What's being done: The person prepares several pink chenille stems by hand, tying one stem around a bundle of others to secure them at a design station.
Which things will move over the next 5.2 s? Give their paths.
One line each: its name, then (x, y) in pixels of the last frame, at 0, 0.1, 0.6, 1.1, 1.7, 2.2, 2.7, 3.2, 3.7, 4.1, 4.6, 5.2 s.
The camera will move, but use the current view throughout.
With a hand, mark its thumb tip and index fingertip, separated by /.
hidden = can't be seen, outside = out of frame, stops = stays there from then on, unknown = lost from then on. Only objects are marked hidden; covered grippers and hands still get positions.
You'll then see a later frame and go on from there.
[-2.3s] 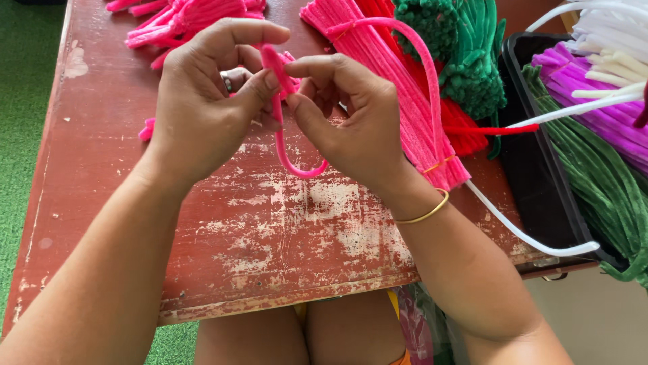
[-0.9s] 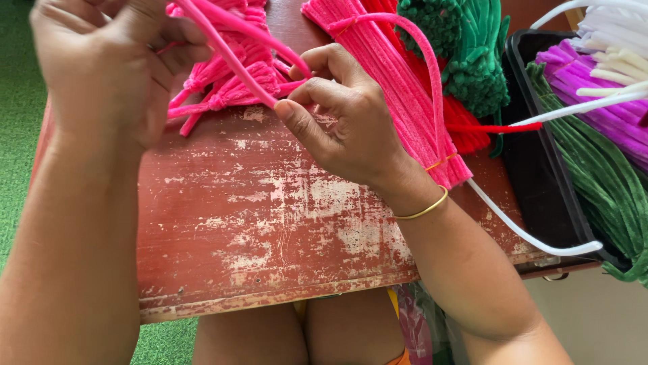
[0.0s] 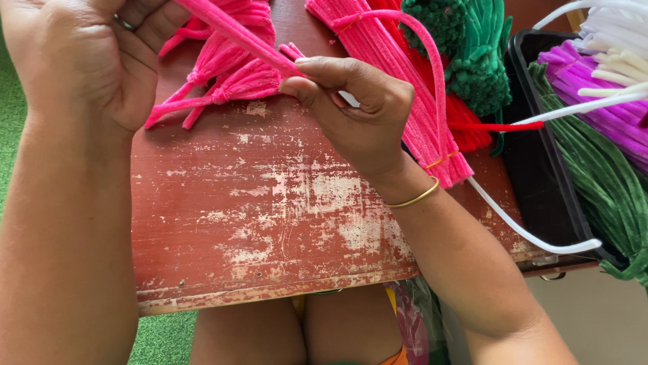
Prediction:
long pink chenille stem: (278, 63) (280, 67) (284, 69) (308, 62) (292, 75) (251, 49) (238, 33) (271, 73) (245, 53) (252, 55) (294, 66) (311, 65)
short folded pink chenille stem: hidden hidden hidden hidden hidden (307, 78) (308, 54) (310, 80) (310, 80) (308, 67) (336, 38) (322, 49)
right hand: (284, 90)/(299, 65) (280, 93)/(295, 67) (277, 92)/(282, 68) (321, 54)/(323, 55) (290, 77)/(297, 63) (333, 68)/(329, 50) (329, 68)/(332, 57) (317, 53)/(326, 42) (310, 76)/(313, 61) (316, 78)/(310, 54) (363, 32)/(365, 30) (330, 52)/(352, 41)

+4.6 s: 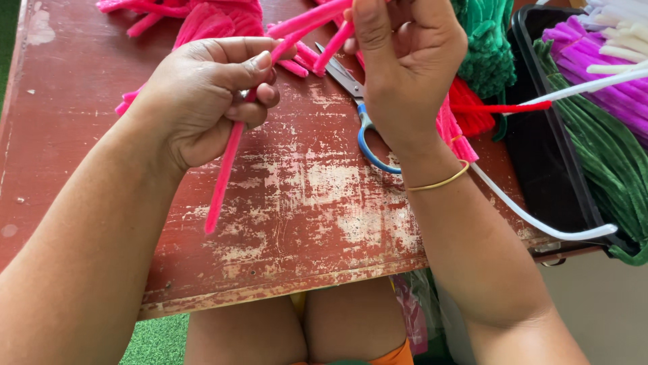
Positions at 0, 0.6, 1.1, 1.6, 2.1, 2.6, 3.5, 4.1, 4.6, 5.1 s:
long pink chenille stem: (283, 47) (301, 45) (296, 56) (294, 54) (272, 54) (284, 45) (281, 52) (279, 42) (263, 23) (256, 26)
short folded pink chenille stem: (329, 12) (313, 24) (305, 43) (302, 38) (272, 39) (253, 31) (256, 27) (268, 36) (279, 48) (278, 71)
left hand: (274, 67)/(289, 50) (285, 59)/(287, 53) (290, 69)/(283, 37) (291, 70)/(285, 42) (288, 49)/(262, 19) (279, 45)/(254, 16) (271, 58)/(265, 64) (271, 42)/(258, 35) (271, 28)/(254, 5) (256, 28)/outside
right hand: (360, 1)/(362, 1) (323, 25)/(348, 12) (287, 49)/(305, 30) (292, 39)/(316, 14) (294, 44)/(286, 26) (289, 62)/(287, 26) (284, 59)/(287, 42) (296, 48)/(287, 22) (284, 52)/outside (296, 53)/(294, 50)

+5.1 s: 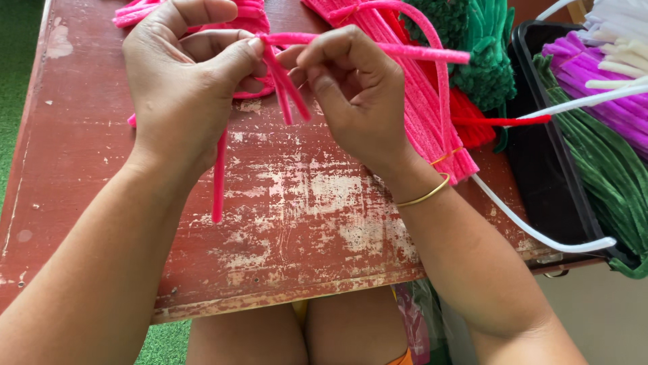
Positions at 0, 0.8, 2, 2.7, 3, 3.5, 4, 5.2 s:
long pink chenille stem: (263, 41) (281, 58) (304, 69) (302, 74) (298, 85) (292, 91) (196, 32) (251, 45)
short folded pink chenille stem: (283, 83) (305, 99) (297, 97) (296, 103) (304, 122) (292, 121) (233, 73) (262, 101)
left hand: (264, 43)/(238, 15) (278, 64)/(270, 36) (296, 73)/(265, 20) (294, 77)/(273, 37) (297, 96)/(283, 83) (292, 107)/(297, 29) (215, 22)/(183, 22) (264, 54)/(259, 50)
right hand: (302, 67)/(300, 64) (289, 76)/(287, 60) (301, 60)/(310, 78) (305, 70)/(312, 82) (302, 85)/(312, 91) (291, 89)/(301, 98) (383, 2)/(394, 34) (325, 52)/(323, 59)

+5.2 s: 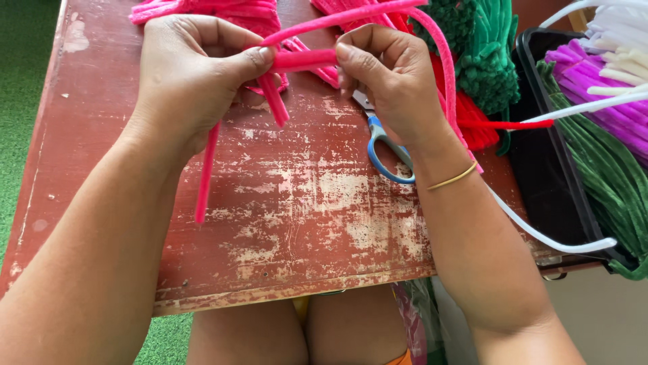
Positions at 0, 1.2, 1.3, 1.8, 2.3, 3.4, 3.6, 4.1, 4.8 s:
long pink chenille stem: (265, 44) (273, 44) (270, 36) (289, 55) (289, 54) (299, 55) (304, 57) (303, 53) (297, 60)
short folded pink chenille stem: (273, 98) (296, 96) (295, 92) (302, 112) (299, 102) (295, 103) (292, 99) (287, 100) (279, 106)
short folded pink chenille stem: (306, 59) (323, 48) (331, 42) (364, 27) (298, 40) (300, 47) (306, 53) (305, 58) (298, 100)
left hand: (278, 52)/(273, 49) (291, 44)/(279, 44) (287, 43)/(277, 43) (304, 66)/(286, 55) (311, 61)/(274, 59) (309, 63)/(283, 62) (308, 69)/(294, 64) (315, 63)/(299, 65) (315, 76)/(288, 54)
right hand: (338, 53)/(335, 59) (343, 45)/(357, 23) (344, 42)/(356, 18) (388, 26)/(398, 22) (311, 57)/(310, 37) (316, 64)/(312, 46) (311, 62)/(323, 50) (306, 65)/(313, 53) (306, 68)/(313, 62)

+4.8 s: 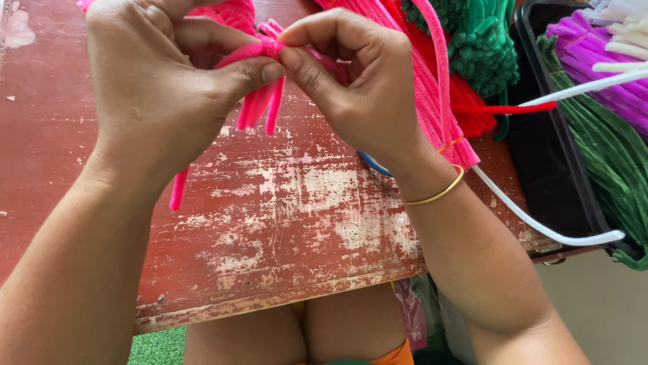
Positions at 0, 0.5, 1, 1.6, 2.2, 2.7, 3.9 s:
long pink chenille stem: (269, 47) (277, 39) (260, 31) (289, 62) (283, 54) (272, 46) (145, 3)
short folded pink chenille stem: (253, 99) (254, 91) (236, 101) (249, 87) (245, 71) (251, 103) (192, 58)
short folded pink chenille stem: (273, 91) (278, 85) (280, 91) (269, 73) (270, 72) (270, 99) (212, 53)
left hand: (291, 64)/(259, 39) (290, 54)/(274, 49) (278, 45)/(254, 15) (280, 68)/(247, 37) (266, 58)/(268, 37) (279, 63)/(255, 42) (198, 7)/(186, 1)
right hand: (278, 54)/(287, 47) (292, 50)/(292, 48) (284, 66)/(277, 30) (291, 45)/(302, 72) (292, 59)/(298, 67) (297, 45)/(304, 48) (327, 68)/(324, 72)

